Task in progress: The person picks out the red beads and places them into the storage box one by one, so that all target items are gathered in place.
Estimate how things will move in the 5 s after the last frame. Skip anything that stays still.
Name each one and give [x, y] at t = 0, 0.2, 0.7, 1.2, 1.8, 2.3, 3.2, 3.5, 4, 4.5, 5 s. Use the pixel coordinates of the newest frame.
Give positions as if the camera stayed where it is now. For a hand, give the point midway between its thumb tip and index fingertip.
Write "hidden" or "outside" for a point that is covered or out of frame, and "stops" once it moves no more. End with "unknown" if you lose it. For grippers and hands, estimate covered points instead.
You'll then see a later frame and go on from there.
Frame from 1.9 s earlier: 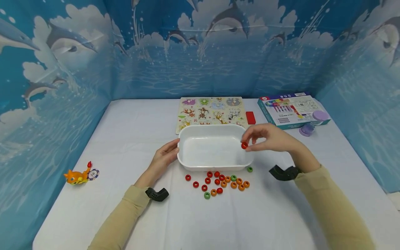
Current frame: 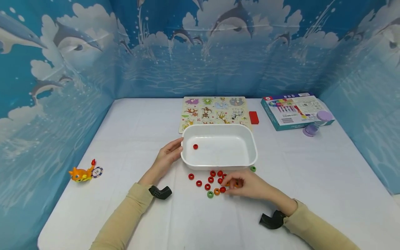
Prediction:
red bead: [223, 190] [223, 190] [222, 191] [225, 184] [206, 134] [203, 145] stops
right hand: [230, 189] [229, 191] [228, 192] [230, 185] [213, 136] [209, 146] [228, 155] [233, 180] stops

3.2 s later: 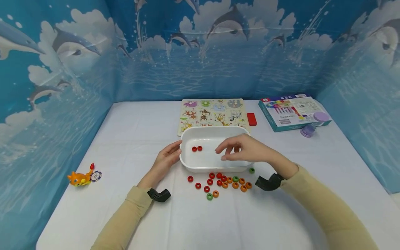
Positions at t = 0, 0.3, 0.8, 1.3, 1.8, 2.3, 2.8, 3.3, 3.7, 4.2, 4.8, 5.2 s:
red bead: [224, 178] [224, 178] [223, 178] [223, 179] [225, 180] [219, 147] [204, 142] [207, 149] stops
right hand: [226, 156] [231, 181] [230, 178] [230, 179] [231, 181] [225, 149] [211, 143] [213, 147] [222, 145] [230, 183] [225, 186] [225, 187]

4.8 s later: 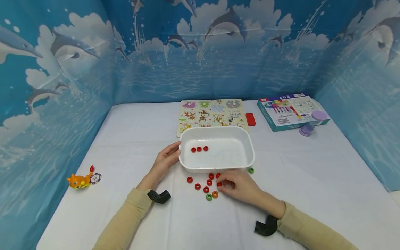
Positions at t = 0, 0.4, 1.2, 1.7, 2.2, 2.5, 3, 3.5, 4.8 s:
red bead: [219, 184] [219, 185] [222, 164] [210, 137] [209, 147] stops
right hand: [224, 185] [223, 186] [228, 165] [217, 137] [215, 146] [215, 145] [224, 147] [228, 181] [224, 184]

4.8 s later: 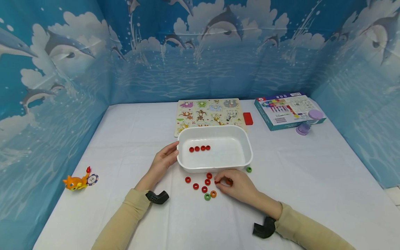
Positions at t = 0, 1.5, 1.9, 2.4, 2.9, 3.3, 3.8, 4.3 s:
red bead: [217, 182] [212, 142] [212, 146] stops
right hand: [222, 184] [217, 142] [217, 145] [217, 143] [221, 183] [219, 179] [218, 180] [218, 183]

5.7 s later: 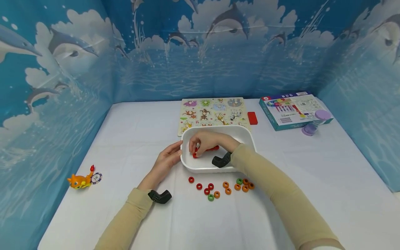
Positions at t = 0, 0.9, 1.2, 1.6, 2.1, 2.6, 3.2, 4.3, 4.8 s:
red bead: [211, 186] [211, 186] [211, 186] [212, 188] [215, 188] [207, 145] [201, 151] [201, 155] [201, 155]
right hand: [200, 154] [219, 185] [218, 186] [217, 188] [219, 188] [212, 147] [206, 152] [209, 174] [204, 188]

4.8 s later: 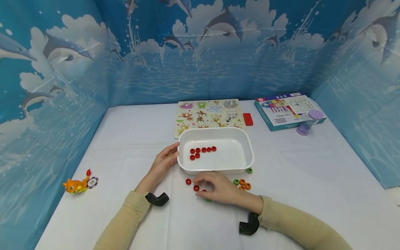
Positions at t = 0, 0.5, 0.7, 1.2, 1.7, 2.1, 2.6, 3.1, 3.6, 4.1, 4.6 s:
red bead: [196, 188] [196, 189] [197, 189] [201, 164] [202, 150] [201, 154] stops
red bead: [204, 191] [204, 191] [204, 191] [204, 191] [204, 191] [204, 191] [204, 191] [204, 191] [204, 191] [206, 191] [211, 175]
right hand: [201, 188] [201, 189] [201, 190] [206, 165] [207, 150] [206, 153] [212, 150] [213, 190] [208, 192] [209, 193] [214, 178]

